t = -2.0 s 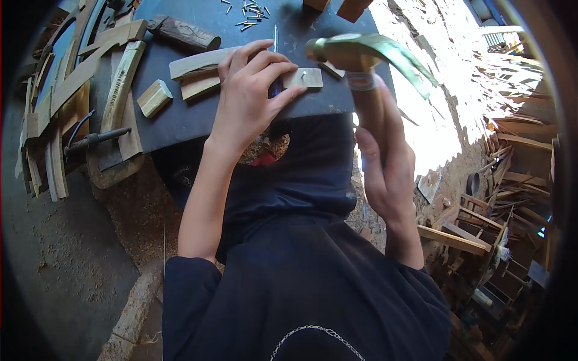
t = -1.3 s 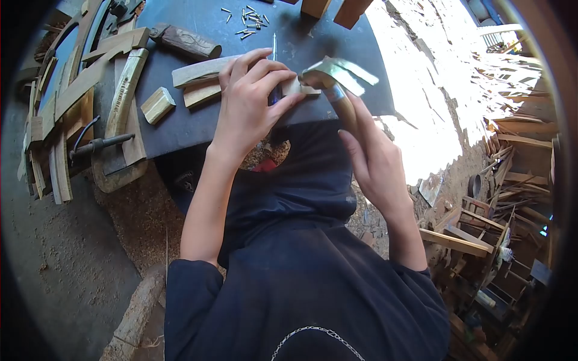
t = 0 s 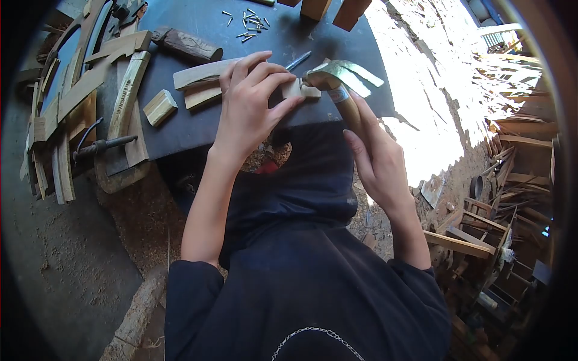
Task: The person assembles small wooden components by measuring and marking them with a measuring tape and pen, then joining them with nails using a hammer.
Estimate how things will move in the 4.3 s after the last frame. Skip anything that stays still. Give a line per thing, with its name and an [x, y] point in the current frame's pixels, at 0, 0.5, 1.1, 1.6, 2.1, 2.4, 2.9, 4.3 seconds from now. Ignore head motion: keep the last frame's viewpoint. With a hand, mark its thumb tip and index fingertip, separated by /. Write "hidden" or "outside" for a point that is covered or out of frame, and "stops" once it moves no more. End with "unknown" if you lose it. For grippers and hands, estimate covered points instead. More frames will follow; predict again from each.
claw hammer with wooden handle: [346, 106] [346, 107] [376, 108] [393, 99] [353, 76] [367, 93] stops
small square wooden piece: [291, 88] [290, 88] [289, 89] [285, 82] [288, 85] [296, 90] [290, 71] [246, 32]
small square wooden piece: [311, 91] [310, 92] [312, 88] [302, 76] [304, 78] [315, 85] [309, 73] [289, 40]
left hand: [298, 99]/[291, 79] [298, 99]/[291, 79] [297, 100]/[292, 77] [292, 96]/[279, 69] [293, 97]/[281, 71] [302, 107]/[293, 77] [276, 83]/[281, 72] [229, 57]/[225, 37]
right hand: [348, 134]/[355, 94] [351, 132]/[357, 93] [371, 124]/[384, 95] [395, 117]/[404, 92] [370, 95]/[367, 70] [331, 92]/[326, 78] [314, 71]/[308, 77] [296, 49]/[299, 39]

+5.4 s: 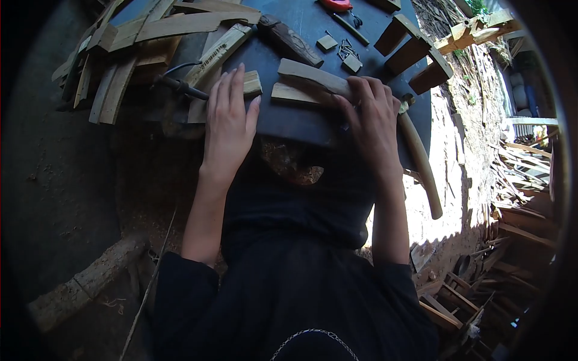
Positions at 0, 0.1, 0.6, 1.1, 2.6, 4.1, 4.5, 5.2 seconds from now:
curved greyish wooden strip: [318, 78] [329, 78] [395, 115] [373, 123] [379, 75] [347, 64] stops
short striped wooden block: [249, 84] [253, 89] [304, 120] [333, 139] [328, 127] stops
thin rod-shaped chisel: [350, 28] [350, 28] [350, 28] [350, 28] [350, 28] [350, 28] [350, 28] [339, 19]
left hand: [256, 97]/[243, 66] [258, 98]/[246, 67] [310, 134]/[297, 96] [331, 152]/[325, 119] [317, 141]/[318, 114] [168, 114]/[163, 97] [231, 151]/[223, 139] [294, 140]/[294, 117]
right hand: [340, 98]/[353, 83] [349, 101]/[362, 87] [418, 101]/[405, 86] [374, 125]/[375, 105] [381, 96]/[389, 86] [149, 88]/[173, 68] [230, 45]/[251, 32] [339, 23]/[353, 20]

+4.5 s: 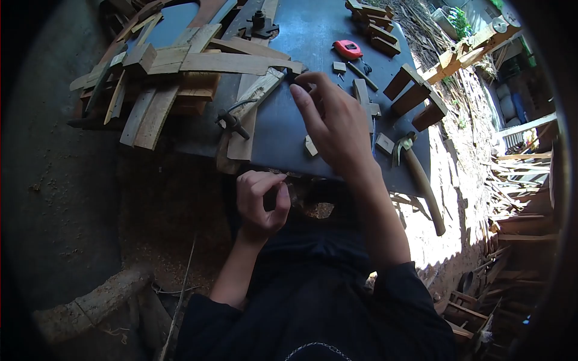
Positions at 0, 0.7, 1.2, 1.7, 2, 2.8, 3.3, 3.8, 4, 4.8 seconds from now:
claw hammer with wooden handle: [419, 177] [419, 177] [419, 177] [419, 177] [419, 177] [418, 170] [427, 185] [435, 192] [427, 177] [420, 165]
thin rod-shaped chisel: [362, 76] [353, 67] [388, 110] [387, 189] [388, 199] [395, 190] [394, 178] [394, 175] [394, 178] [392, 197]
dark wooden mallet: [294, 77] [294, 77] [294, 77] [294, 77] [294, 77] [294, 77] [294, 77] [294, 77] [294, 77] [328, 89]
left hand: [282, 186]/[279, 175] [330, 177]/[331, 158] [342, 171]/[345, 148] [372, 197]/[392, 164] [392, 204]/[418, 177] [404, 197]/[412, 184] [406, 182]/[401, 179] [407, 180]/[399, 179] [402, 188]/[399, 180] [393, 196]/[380, 195]
right hand: [295, 94]/[306, 84] [354, 72]/[364, 68] [387, 121]/[392, 120] [395, 195]/[393, 183] [395, 213]/[413, 192] [419, 183]/[427, 174] [426, 196]/[431, 192] [428, 208]/[429, 202] [425, 186]/[432, 178] [317, 91]/[335, 80]

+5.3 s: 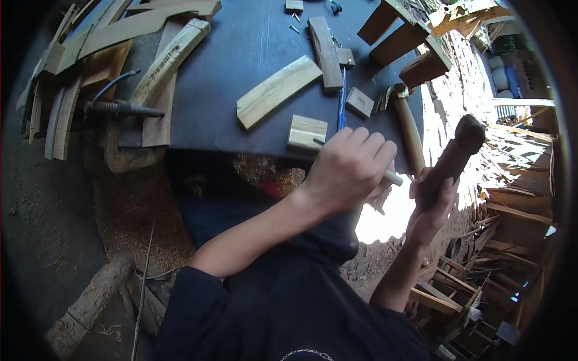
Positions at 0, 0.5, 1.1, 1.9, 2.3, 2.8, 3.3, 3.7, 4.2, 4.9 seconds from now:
wide pale yellow wooden strip: [278, 90] [278, 90] [278, 90] [280, 81] [287, 79] [326, 123] [329, 137] [307, 126] [315, 131] [295, 165]
thin rod-shaped chisel: [363, 163] [348, 95] [266, 54] [231, 18] stops
dark wooden mallet: [450, 162] [388, 115] [375, 100] [355, 80] stops
red and yellow tape measure: outside outside outside outside [409, 80] [402, 138] [384, 152] [315, 191] [314, 194] [407, 200]
left hand: [387, 164]/[378, 163] [349, 112]/[327, 81] [288, 81]/[274, 44] [282, 102]/[268, 69] [287, 99]/[268, 63] [305, 132]/[304, 103] [307, 138]/[313, 114] [281, 125]/[291, 103] [294, 136]/[296, 110] [313, 195]/[293, 136]
right hand: [450, 175]/[438, 158] [393, 143]/[413, 121] [319, 20]/outside outside [406, 81]/[396, 53] [403, 134]/[410, 106] [372, 149]/[391, 120] [343, 176]/[331, 159] [337, 180]/[309, 158] [405, 193]/[384, 176]

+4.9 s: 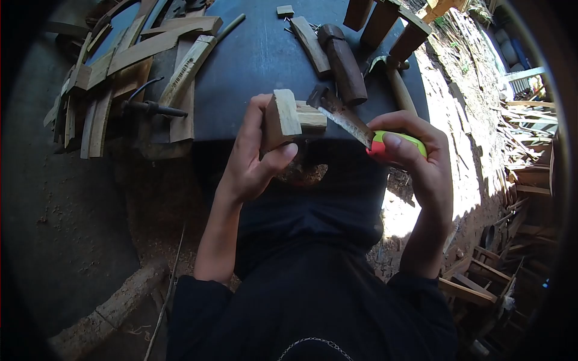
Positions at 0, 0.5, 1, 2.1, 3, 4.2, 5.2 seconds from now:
wide pale yellow wooden strip: [281, 122] [285, 139] [280, 136] [262, 135] [250, 129] [257, 110] [252, 85]
red and yellow tape measure: [397, 149] [394, 151] [395, 159] [352, 198] [328, 211] [345, 88] [280, 37]
left hand: [302, 148]/[287, 110] [259, 140]/[290, 133] [255, 127]/[288, 132] [214, 143]/[266, 110] [236, 135]/[253, 113] [290, 108]/[258, 99] [290, 107]/[282, 86]
right hand: [388, 137]/[372, 131] [375, 150]/[372, 136] [384, 159]/[379, 130] [343, 185]/[343, 164] [308, 198]/[319, 188] [319, 90]/[345, 71] [336, 117]/[357, 120]

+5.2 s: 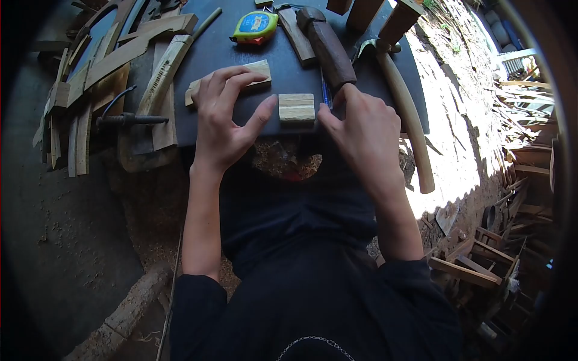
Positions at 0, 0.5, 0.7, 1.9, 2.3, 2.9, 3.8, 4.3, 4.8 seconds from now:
blue ballpoint pen: [325, 88] [366, 110] [407, 116] [385, 180] [356, 209] [362, 207] [376, 201] [376, 189] hidden
red and yellow tape measure: [255, 27] [261, 25] [276, 29] [353, 172] [346, 216] [353, 208] [363, 218] [363, 202] [407, 191]
left hand: [272, 102]/[261, 81] [278, 40]/[241, 9] [303, 41]/[280, 15] [323, 179]/[323, 135] [321, 192]/[299, 199] [329, 183]/[310, 191] [334, 203]/[326, 208] [225, 141]/[222, 159] [288, 128]/[274, 95]
right hand: [325, 108]/[347, 109] [396, 117]/[402, 111] [470, 109]/[455, 99] [333, 190]/[337, 156] [324, 220]/[328, 186] [330, 214]/[340, 173] [371, 224]/[329, 198] [354, 199]/[348, 192] [410, 179]/[403, 185]

